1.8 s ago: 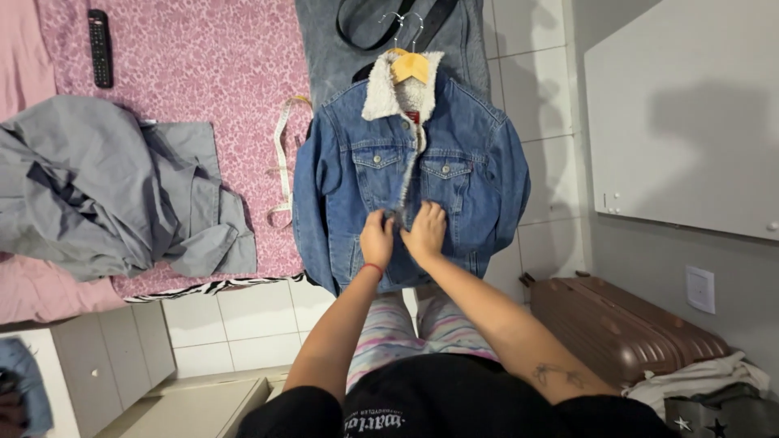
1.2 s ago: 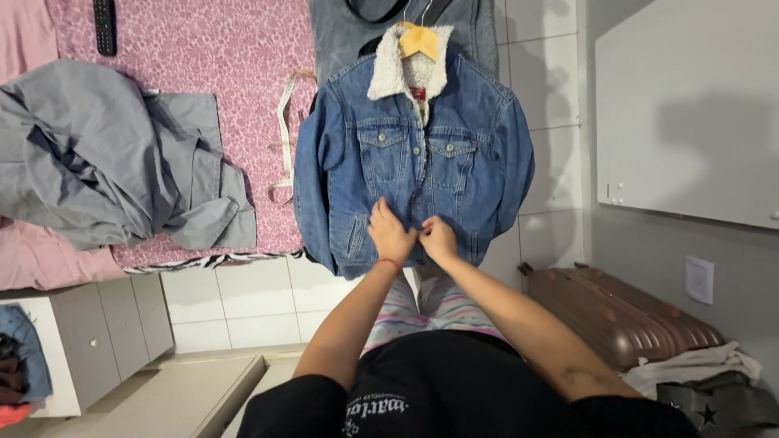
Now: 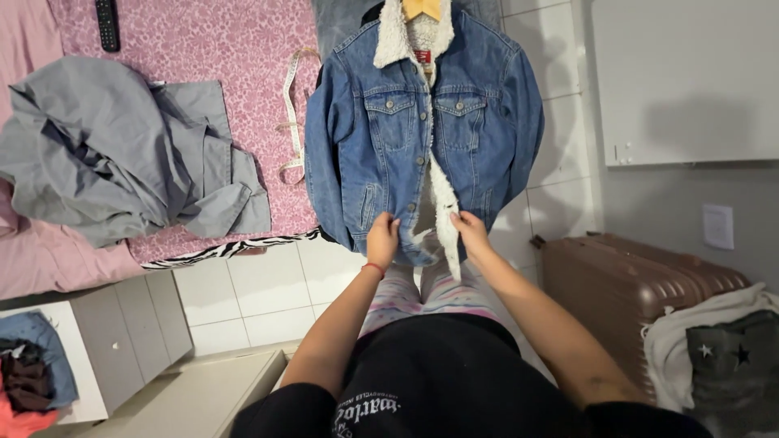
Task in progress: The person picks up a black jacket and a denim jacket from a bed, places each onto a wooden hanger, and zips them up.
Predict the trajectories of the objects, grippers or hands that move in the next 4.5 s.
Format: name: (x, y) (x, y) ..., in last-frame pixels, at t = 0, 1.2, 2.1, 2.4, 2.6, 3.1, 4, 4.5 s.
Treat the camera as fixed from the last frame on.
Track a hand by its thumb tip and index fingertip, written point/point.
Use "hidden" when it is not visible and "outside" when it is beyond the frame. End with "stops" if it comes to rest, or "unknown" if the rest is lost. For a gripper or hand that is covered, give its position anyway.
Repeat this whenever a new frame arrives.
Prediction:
left hand: (396, 220)/(394, 221) (411, 210)/(402, 197) (415, 161)/(405, 161) (418, 160)/(414, 159) (418, 166)/(415, 162) (418, 162)/(414, 163) (415, 159)/(414, 160) (425, 153)/(422, 157)
right hand: (453, 213)/(457, 213) (424, 189)/(431, 175) (438, 157)/(440, 153) (430, 158)/(431, 154) (428, 156)/(428, 153) (427, 162)/(426, 159) (428, 167)/(431, 158) (429, 164)/(436, 158)

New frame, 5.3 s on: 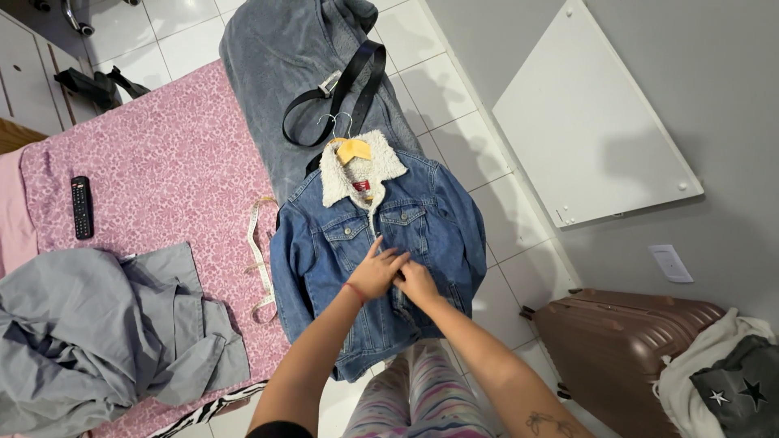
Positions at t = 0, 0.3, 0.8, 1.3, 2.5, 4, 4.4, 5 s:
left hand: (394, 273)/(409, 253) (394, 274)/(392, 263) (394, 269)/(390, 261) (389, 271)/(387, 262) (363, 236)/(361, 234) (380, 211)/(372, 233) (384, 223)/(381, 235) (381, 228)/(376, 230)
right hand: (395, 275)/(398, 268) (398, 271)/(398, 272) (398, 268)/(398, 267) (401, 276)/(395, 266) (380, 228)/(376, 220) (385, 226)/(379, 226) (385, 230)/(381, 231) (390, 227)/(388, 219)

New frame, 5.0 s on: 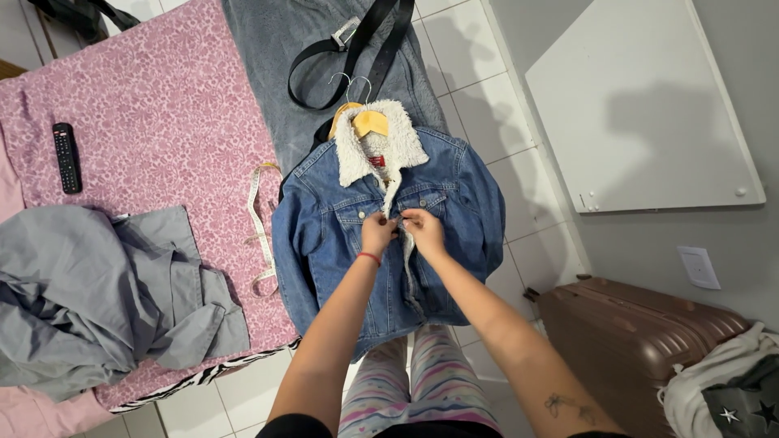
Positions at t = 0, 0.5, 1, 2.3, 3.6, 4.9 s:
blue denim jacket with fleece collar: (389, 236) (388, 236) (389, 236) (389, 242) (387, 220) (389, 223)
left hand: (395, 220)/(389, 219) (394, 223)/(389, 220) (393, 223)/(385, 218) (364, 200)/(370, 179) (382, 172)/(378, 175) (383, 164)/(370, 171)
right hand: (406, 222)/(404, 212) (402, 226)/(405, 218) (401, 228)/(403, 220) (404, 194)/(397, 174) (381, 165)/(380, 157) (386, 172)/(391, 145)

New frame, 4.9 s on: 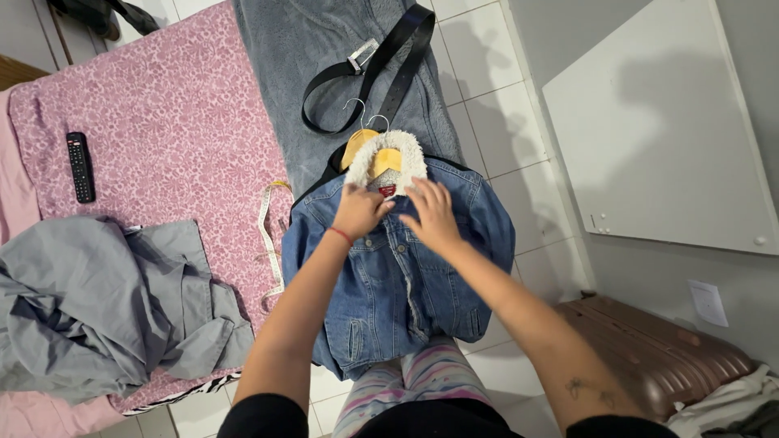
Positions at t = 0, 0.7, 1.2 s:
left hand: (395, 205)/(382, 209) (381, 223)/(377, 188) (366, 180)/(336, 164)
right hand: (398, 215)/(404, 189) (419, 224)/(428, 207) (412, 147)/(414, 151)

